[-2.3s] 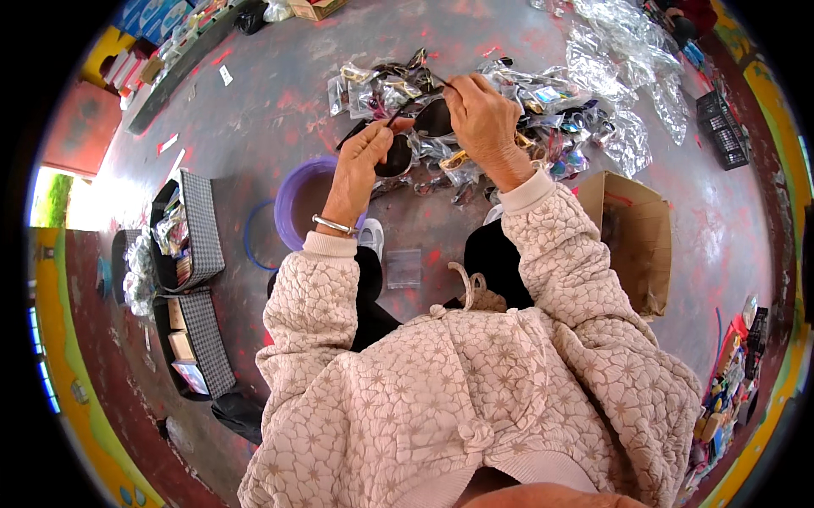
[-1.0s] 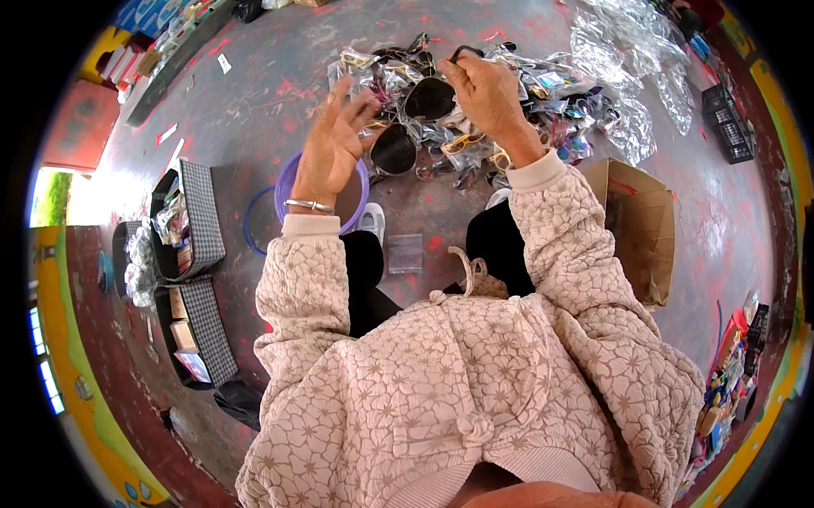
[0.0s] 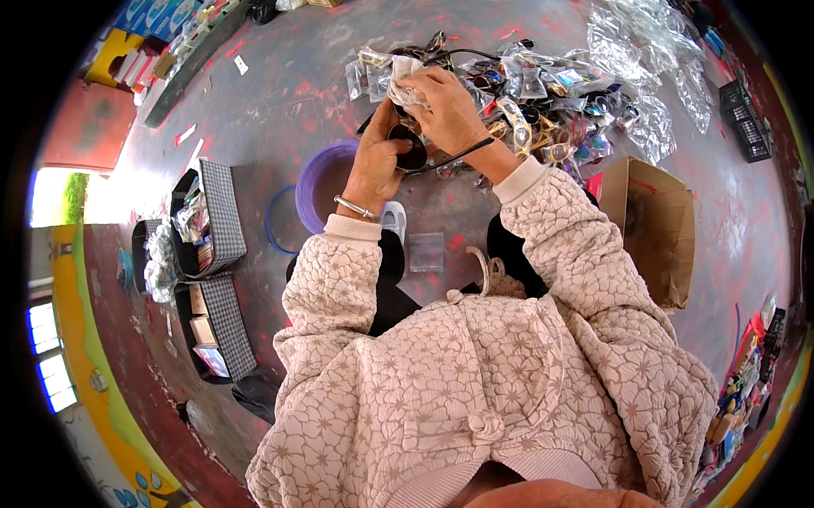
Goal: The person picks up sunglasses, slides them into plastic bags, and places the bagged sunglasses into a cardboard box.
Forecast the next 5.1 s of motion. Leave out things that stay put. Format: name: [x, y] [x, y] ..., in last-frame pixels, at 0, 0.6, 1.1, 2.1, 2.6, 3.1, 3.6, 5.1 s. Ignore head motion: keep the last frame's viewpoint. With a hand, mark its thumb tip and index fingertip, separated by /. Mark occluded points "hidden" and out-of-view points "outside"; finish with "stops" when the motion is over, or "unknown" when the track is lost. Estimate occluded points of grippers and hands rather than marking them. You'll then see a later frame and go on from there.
aviator sunglasses with blue mirrored lenses: [404, 131] [404, 140] [395, 123] [379, 126] [365, 124] [366, 118] [362, 119] [409, 159]
white cleaning cloth: [404, 81] [396, 102] [431, 66] [383, 135] [405, 145] [417, 156] [453, 96] [474, 125]
left hand: [412, 143]/[404, 95] [408, 144]/[404, 101] [400, 141]/[397, 98] [370, 110]/[402, 106] [353, 101]/[380, 102] [350, 97]/[377, 97] [340, 98]/[366, 87] [412, 128]/[431, 143]
right hand: [408, 109]/[401, 88] [408, 111]/[406, 95] [449, 80]/[445, 67] [399, 156]/[388, 157] [412, 142]/[401, 136] [413, 145]/[403, 135] [445, 75]/[441, 75] [424, 95]/[416, 102]

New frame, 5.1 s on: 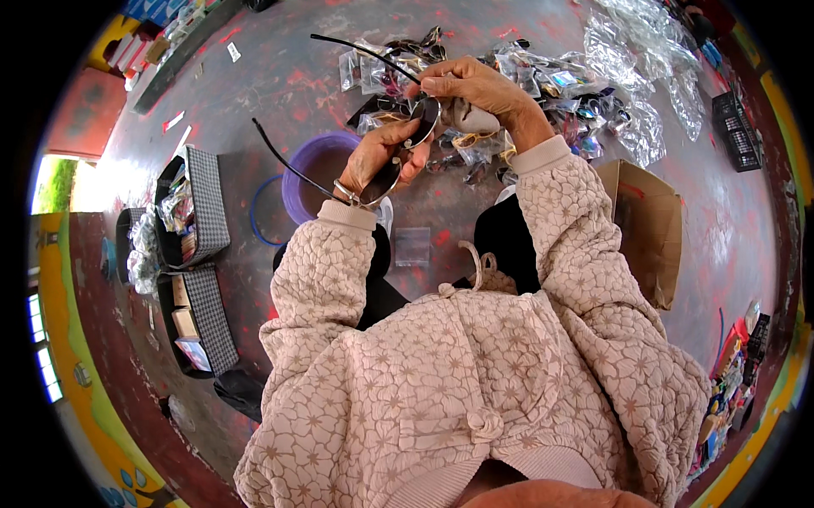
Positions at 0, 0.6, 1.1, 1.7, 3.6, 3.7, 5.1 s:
aviator sunglasses with blue mirrored lenses: [404, 149] [399, 87] [376, 91] [390, 93] [409, 84] [411, 87] [422, 97]
white cleaning cloth: [473, 118] [462, 99] [482, 77] [496, 59] hidden hidden hidden
left hand: [409, 118]/[428, 134] [367, 121]/[385, 72] [341, 89]/[370, 69] [365, 93]/[389, 72] [348, 83]/[391, 57] [348, 81]/[393, 58] [366, 80]/[394, 81]
right hand: [425, 84]/[415, 92] [455, 62]/[447, 69] [488, 36]/[475, 49] [496, 39]/[507, 41] [461, 66]/[470, 67] [462, 67]/[472, 66] [464, 74]/[465, 69]

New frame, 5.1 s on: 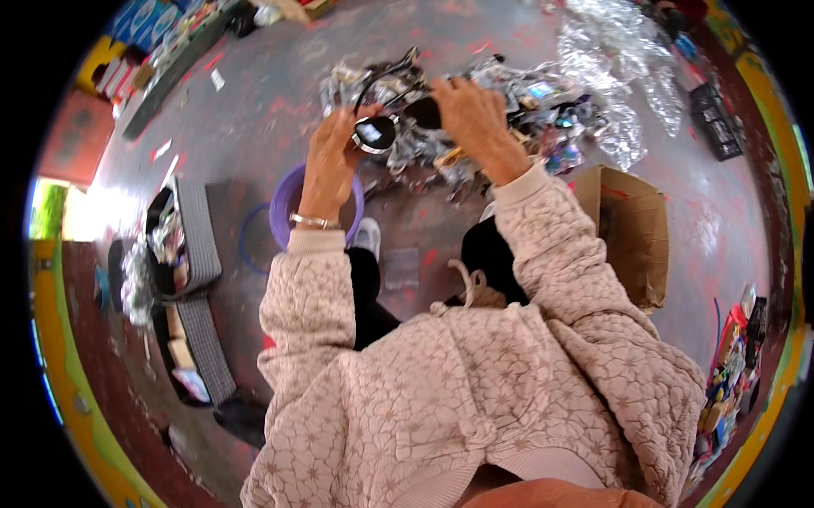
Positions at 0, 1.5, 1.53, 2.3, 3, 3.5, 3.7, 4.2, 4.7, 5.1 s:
aviator sunglasses with blue mirrored lenses: [398, 122] [387, 163] [387, 162] [403, 151] [380, 167] [352, 134] [336, 151] [390, 171] [357, 147] [356, 141]
white cleaning cloth: hidden hidden hidden [445, 149] [389, 119] [342, 149] [352, 175] [402, 96] [415, 192] [410, 194]
left hand: [343, 110]/[370, 108] [365, 128]/[399, 130] [362, 126]/[398, 128] [403, 135]/[407, 118] [397, 154]/[410, 151] [350, 147]/[369, 137] [363, 145]/[374, 142] [398, 177]/[405, 182] [336, 123]/[342, 142] [345, 117]/[355, 134]
right hand: [438, 95]/[438, 90] [416, 122]/[397, 96] [420, 115]/[405, 89] [402, 113]/[440, 122] [380, 117]/[387, 107] [349, 176]/[356, 172] [364, 183]/[367, 179] [408, 84]/[417, 85] [367, 157]/[378, 168] [372, 170]/[372, 178]

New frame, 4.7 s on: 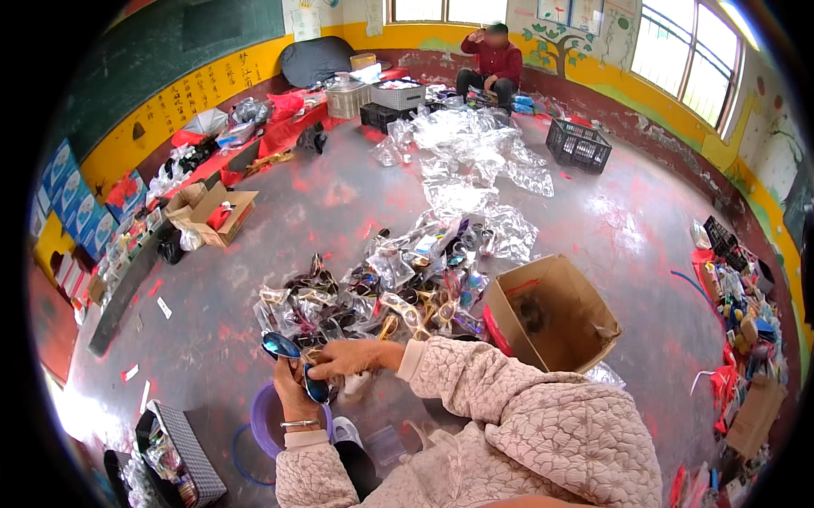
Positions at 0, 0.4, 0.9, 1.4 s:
left hand: [279, 350]/[289, 364] [284, 345]/[295, 356] [307, 345]/[307, 336] [278, 347]/[290, 325]
right hand: [310, 370]/[322, 375] [317, 379]/[320, 384] [319, 384]/[310, 374] [319, 373]/[320, 373]

